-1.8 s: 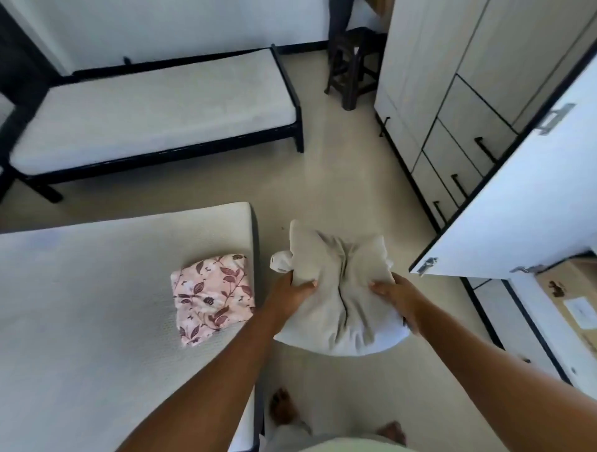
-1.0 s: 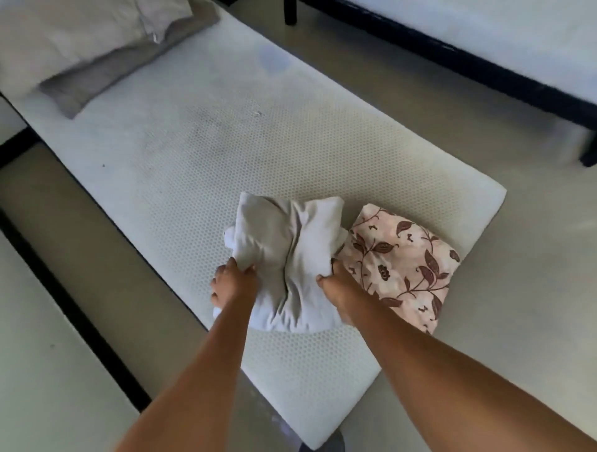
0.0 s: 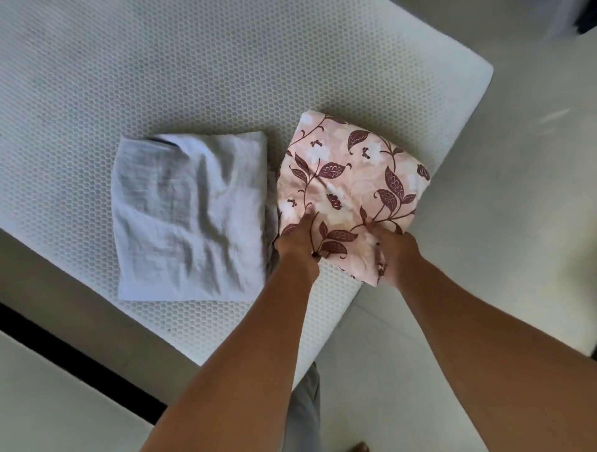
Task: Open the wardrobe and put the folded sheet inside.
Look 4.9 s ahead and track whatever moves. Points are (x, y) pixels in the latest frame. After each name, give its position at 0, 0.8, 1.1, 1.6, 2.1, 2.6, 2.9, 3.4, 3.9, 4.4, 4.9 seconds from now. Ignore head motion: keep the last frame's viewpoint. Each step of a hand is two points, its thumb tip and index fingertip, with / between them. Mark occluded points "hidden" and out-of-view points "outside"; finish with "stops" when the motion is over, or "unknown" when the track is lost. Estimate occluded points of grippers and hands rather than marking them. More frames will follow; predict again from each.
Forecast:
folded pink floral sheet: (350, 196) (539, 378) outside hidden hidden hidden hidden hidden hidden hidden hidden
left hand: (321, 206)/(312, 222) (409, 299)/(455, 323) outside unknown
right hand: (362, 216)/(376, 233) outside/(595, 408) outside unknown

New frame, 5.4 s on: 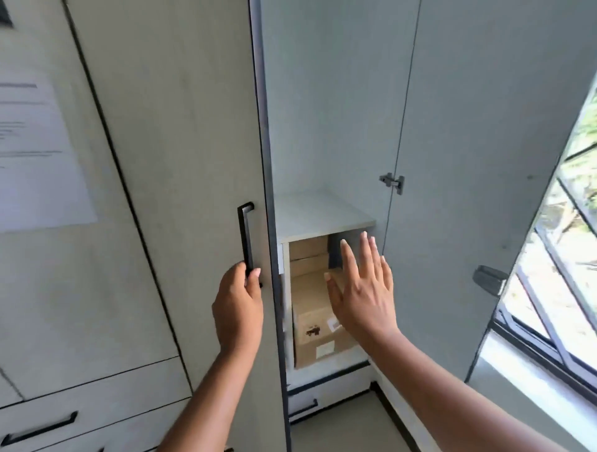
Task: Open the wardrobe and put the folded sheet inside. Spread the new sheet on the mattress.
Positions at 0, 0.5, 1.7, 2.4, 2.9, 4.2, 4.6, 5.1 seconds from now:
grey wardrobe door with black handle: (191, 205) (206, 180) (189, 181) (190, 183) (194, 184) hidden hidden hidden
grey wardrobe door with black handle and keyhole: (476, 186) (492, 171) (386, 149) (351, 157) (349, 164) (356, 387) hidden hidden
left hand: (252, 271)/(245, 272) (284, 240)/(275, 238) (298, 232)/(286, 181) (288, 215)/(281, 171) (283, 214)/(280, 172) outside unknown
right hand: (332, 274)/(348, 244) (480, 214)/(537, 204) (332, 205)/(356, 174) (305, 194)/(315, 173) (304, 194)/(314, 171) outside unknown

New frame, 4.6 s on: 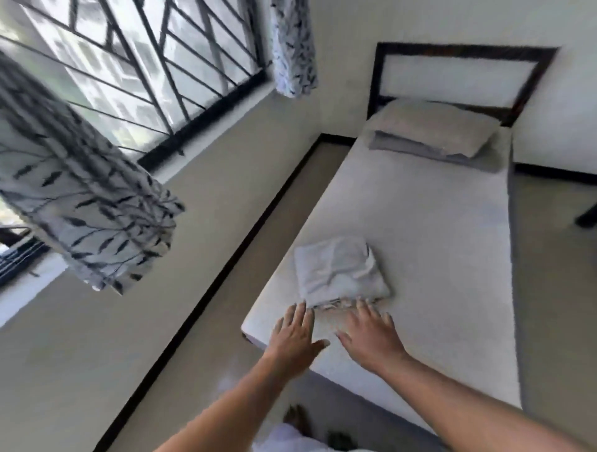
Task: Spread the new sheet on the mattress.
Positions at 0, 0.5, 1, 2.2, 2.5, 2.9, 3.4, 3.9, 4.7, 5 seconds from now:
light grey bedsheet: (339, 272) (339, 272) (339, 272) (433, 283) (491, 333) (503, 349) (537, 324) outside (548, 228) (500, 195)
left hand: (328, 337)/(310, 303) (373, 322)/(356, 296) (338, 289)/(319, 294) (457, 270)/(458, 265) (557, 298)/(538, 294) (551, 351)/(512, 311) (543, 277)/(541, 274) outside (561, 186)/(561, 185) (501, 181)/(507, 180)
right hand: (336, 325)/(348, 311) (386, 324)/(400, 311) (357, 295)/(371, 295) (451, 283)/(448, 273) (531, 296)/(520, 298) (545, 295)/(532, 303) outside/(554, 276) outside (588, 170)/(578, 179) (564, 128)/(558, 136)

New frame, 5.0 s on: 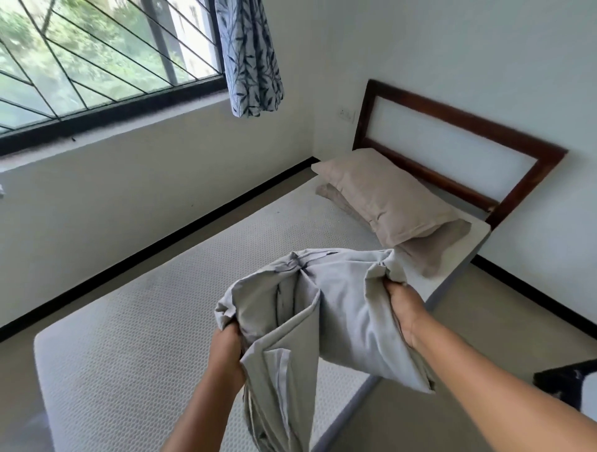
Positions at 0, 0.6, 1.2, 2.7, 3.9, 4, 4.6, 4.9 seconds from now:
light grey bedsheet: (308, 322) (320, 232) (359, 258) (346, 246) (334, 231) (341, 242) (338, 244) (335, 249)
left hand: (243, 316)/(254, 317) (265, 244)/(268, 240) (344, 247)/(342, 243) (339, 249)/(343, 258) (310, 235)/(309, 234) (320, 249)/(310, 244) (365, 284)/(361, 285) (382, 276)/(362, 270)
right hand: (378, 275)/(367, 282) (359, 182)/(351, 190) (348, 237)/(341, 249) (344, 253)/(350, 271) (369, 248)/(348, 255) (364, 260)/(346, 268) (344, 258)/(346, 259) (343, 256)/(350, 258)

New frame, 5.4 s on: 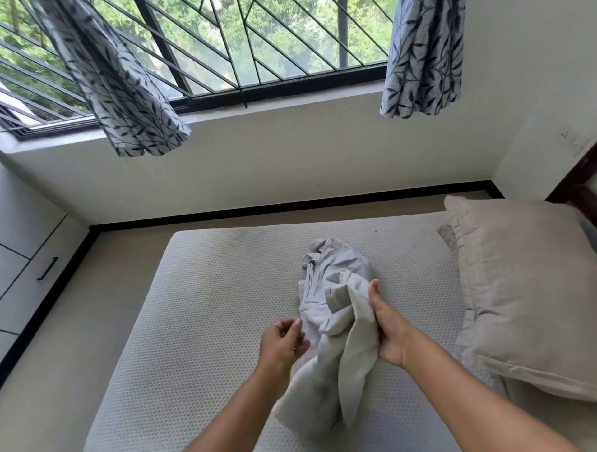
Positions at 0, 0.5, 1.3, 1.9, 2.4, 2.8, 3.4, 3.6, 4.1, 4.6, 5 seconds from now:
light grey bedsheet: (336, 331) (328, 333) (332, 334) (333, 353) (270, 244) (290, 319) (275, 317) (266, 319) (238, 312) (261, 314) (273, 319)
left hand: (303, 323)/(304, 328) (309, 311)/(319, 308) (316, 307)/(314, 304) (255, 339)/(257, 341) (33, 257)/(47, 242) (171, 259)/(207, 252) (209, 331)/(240, 365) (216, 314)/(241, 333) (188, 248)/(197, 239) (251, 384)/(273, 372) (251, 361)/(248, 380)
right hand: (367, 280)/(342, 305) (349, 293)/(331, 307) (352, 293)/(338, 299) (383, 322)/(387, 331) (499, 195)/(482, 191) (332, 302)/(337, 322) (261, 332)/(238, 336) (237, 355)/(216, 350) (257, 325)/(266, 323) (274, 358)/(276, 361) (312, 314)/(309, 318)

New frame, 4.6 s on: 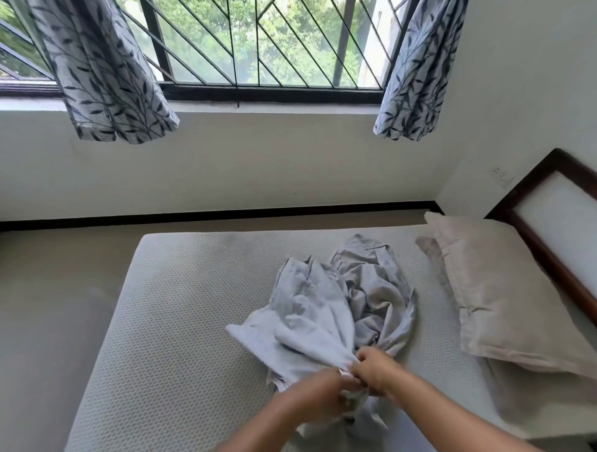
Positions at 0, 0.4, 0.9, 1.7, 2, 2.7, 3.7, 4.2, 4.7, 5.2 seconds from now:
light grey bedsheet: (331, 322) (341, 326) (367, 316) (394, 333) (419, 311) (427, 329) (452, 325) (483, 335) (463, 305) (468, 303)
left hand: (347, 395)/(362, 380) (336, 372)/(334, 392) (370, 362)/(369, 357) (353, 420)/(340, 425) (276, 271)/(288, 261) (377, 282)/(391, 287) (416, 292)/(411, 293) (517, 385)/(503, 382) (444, 331)/(443, 322) (437, 322)/(428, 319)
right hand: (349, 366)/(355, 369) (379, 318)/(369, 323) (352, 338)/(368, 342) (432, 376)/(426, 365) (472, 223)/(457, 222) (451, 328)/(463, 343) (437, 354)/(434, 360) unknown

